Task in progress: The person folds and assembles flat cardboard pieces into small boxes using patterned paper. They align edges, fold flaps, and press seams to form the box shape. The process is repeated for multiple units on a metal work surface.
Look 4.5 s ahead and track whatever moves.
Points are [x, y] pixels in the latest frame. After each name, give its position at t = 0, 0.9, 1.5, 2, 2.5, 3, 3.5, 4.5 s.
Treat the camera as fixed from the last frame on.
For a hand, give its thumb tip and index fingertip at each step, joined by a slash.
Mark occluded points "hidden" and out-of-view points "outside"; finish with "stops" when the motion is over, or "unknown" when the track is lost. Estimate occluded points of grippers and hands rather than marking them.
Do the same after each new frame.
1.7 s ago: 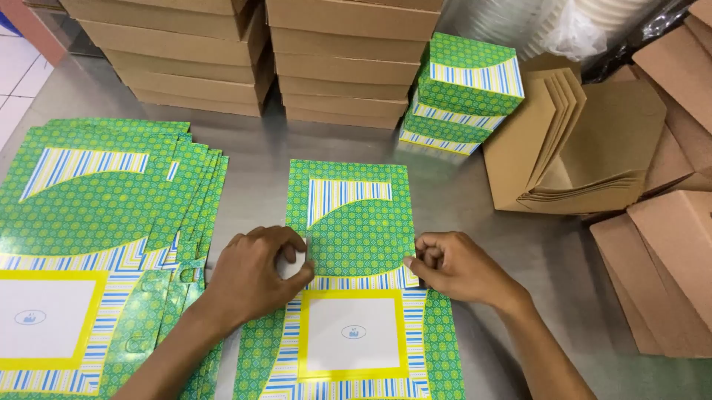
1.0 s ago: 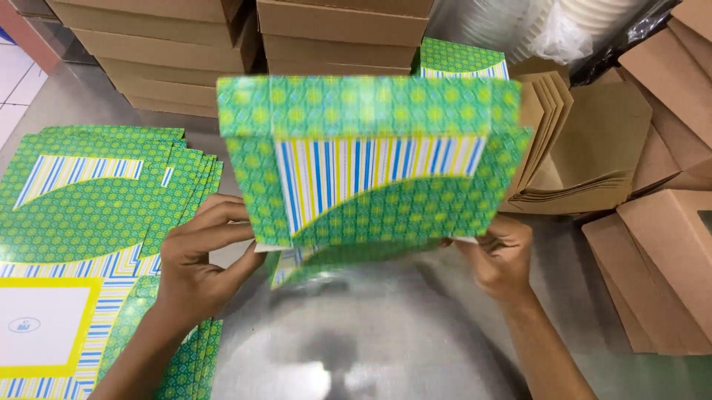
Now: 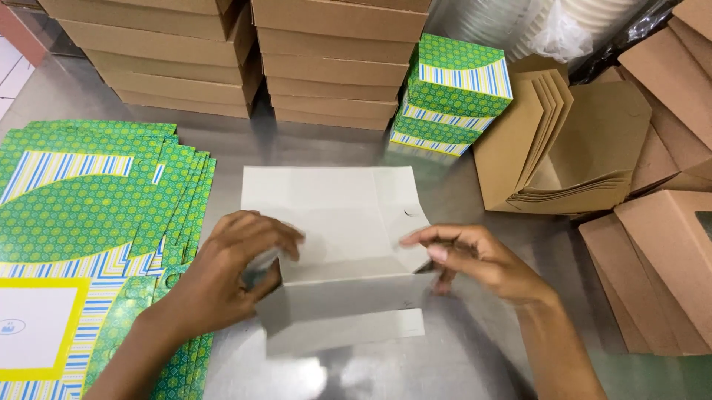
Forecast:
green patterned cardboard box blank with white inside: [339, 261] [335, 272] [339, 274] [339, 274] [336, 306] [339, 305] [337, 307] [340, 312]
left hand: [274, 269]/[294, 263] [250, 278]/[263, 251] [292, 283]/[302, 242] [319, 287]/[304, 254] [326, 314]/[330, 258] [331, 332]/[333, 260] [335, 350]/[345, 268] [361, 352]/[361, 280]
right hand: [429, 252]/[402, 247] [412, 262]/[400, 246] [396, 257]/[381, 231] [380, 254]/[377, 242] [424, 232]/[418, 222] [419, 223]/[420, 229] [410, 224]/[406, 199] [383, 238]/[385, 213]

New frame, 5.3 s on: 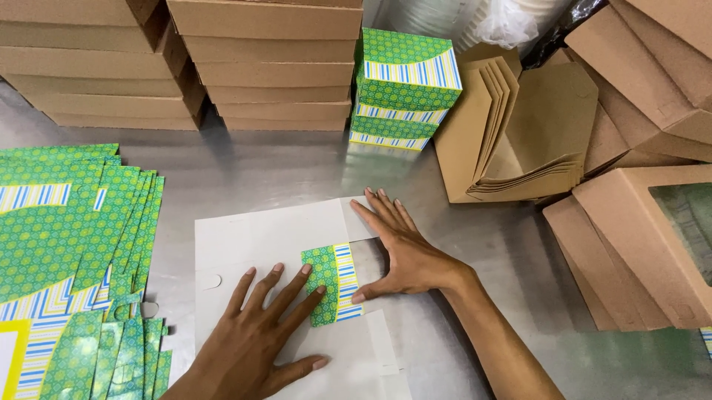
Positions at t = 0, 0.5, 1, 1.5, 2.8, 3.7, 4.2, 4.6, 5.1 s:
left hand: [327, 364]/[324, 290] [325, 362]/[323, 291] [324, 360]/[324, 291] [324, 362]/[322, 291] [325, 360]/[325, 292] [257, 281]/[212, 219] [244, 263]/[249, 239] [270, 299]/[237, 270] [257, 287]/[228, 258]
right hand: [355, 303]/[352, 201] [355, 317]/[348, 204] [347, 258]/[348, 207] [345, 257]/[347, 209] [347, 264]/[343, 217] [342, 299]/[321, 267] [302, 330]/[297, 272] [307, 325]/[306, 267] [306, 325]/[303, 267]

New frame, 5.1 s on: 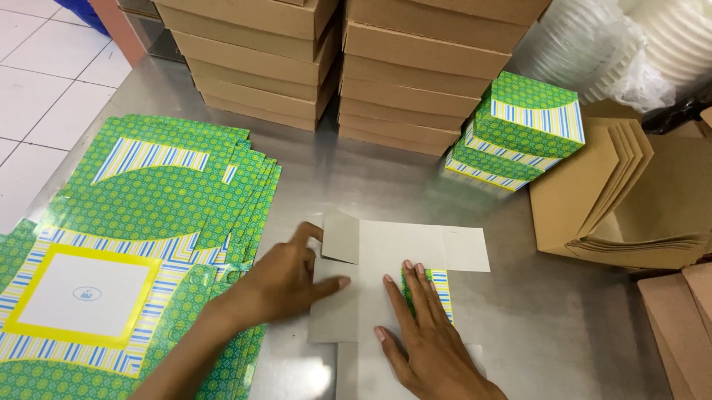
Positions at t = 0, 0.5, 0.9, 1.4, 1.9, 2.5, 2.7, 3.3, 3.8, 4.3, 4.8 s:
green patterned cardboard box blank with white inside: [387, 333] [395, 333] [403, 334] stops
left hand: [347, 284]/[324, 252] [371, 301]/[370, 234] [380, 308]/[387, 272] [358, 266]/[357, 252] [366, 303]/[364, 253] [366, 337]/[367, 249] [366, 345]/[368, 248] [366, 285]/[366, 247] [366, 292]/[366, 240] [367, 344]/[370, 241] [370, 320]/[369, 241]
right hand: [379, 332]/[387, 277] [387, 344]/[407, 260] [377, 359]/[389, 287] [373, 348]/[385, 287] stops

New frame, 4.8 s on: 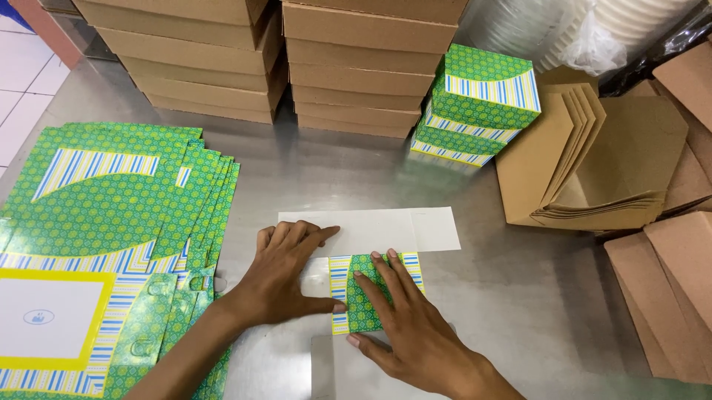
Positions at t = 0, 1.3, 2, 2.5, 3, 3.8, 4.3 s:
green patterned cardboard box blank with white inside: [375, 324] [374, 323] [376, 323] [387, 312] [427, 281] [364, 278] [363, 289]
left hand: [344, 310]/[337, 231] [344, 334]/[342, 242] [338, 301]/[345, 258] [275, 244]/[258, 184] [321, 277]/[360, 255] [305, 237]/[286, 234] [311, 248]/[314, 237]
right hand: [349, 339]/[357, 277] [350, 338]/[357, 277] [385, 276]/[392, 250] [399, 286]/[374, 264] [441, 288]/[423, 263] [436, 233]/[433, 238] [432, 243]/[455, 268]

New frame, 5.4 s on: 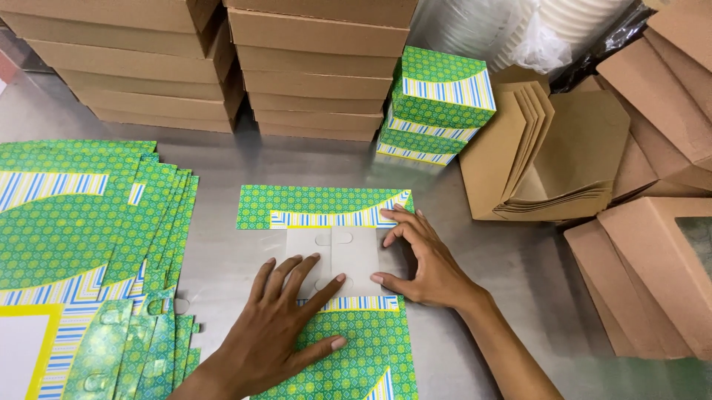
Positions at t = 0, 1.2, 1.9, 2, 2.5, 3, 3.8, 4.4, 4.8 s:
left hand: [342, 340]/[346, 277] [340, 336]/[344, 279] [340, 336]/[344, 278] [341, 335]/[345, 278] [341, 337]/[344, 278] [340, 335]/[343, 279] [290, 259]/[293, 229] [297, 287]/[291, 262] [285, 307]/[293, 295]
right hand: [373, 278]/[387, 251] [375, 254]/[376, 214] [375, 285]/[377, 211] [373, 281]/[375, 212] [374, 248]/[377, 208] [375, 230]/[380, 211] [352, 295]/[309, 277] stops

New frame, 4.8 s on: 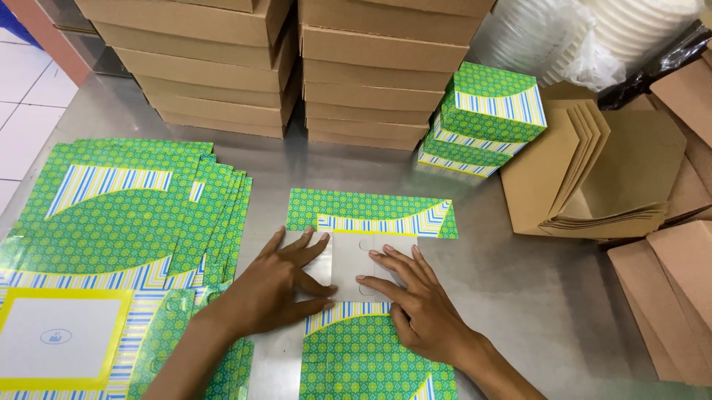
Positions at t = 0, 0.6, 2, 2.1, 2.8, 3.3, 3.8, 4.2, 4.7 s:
green patterned cardboard box blank with white inside: [373, 302] [374, 302] [377, 304] [377, 304] [411, 289] [404, 301] [386, 319] [397, 319] [399, 313]
left hand: [331, 307]/[338, 297] [342, 286]/[327, 246] [345, 307]/[337, 234] [337, 298]/[330, 235] [352, 345]/[367, 333] [347, 353]/[377, 339] [383, 340]/[385, 299] [314, 276]/[261, 228] [318, 280]/[287, 235]
right hand: [396, 298]/[358, 280] [397, 298]/[358, 280] [432, 277]/[427, 253] [450, 267]/[456, 225] [481, 251]/[479, 218] [495, 224]/[482, 228] [473, 266]/[454, 244] [484, 261]/[467, 241] [472, 257]/[465, 248]

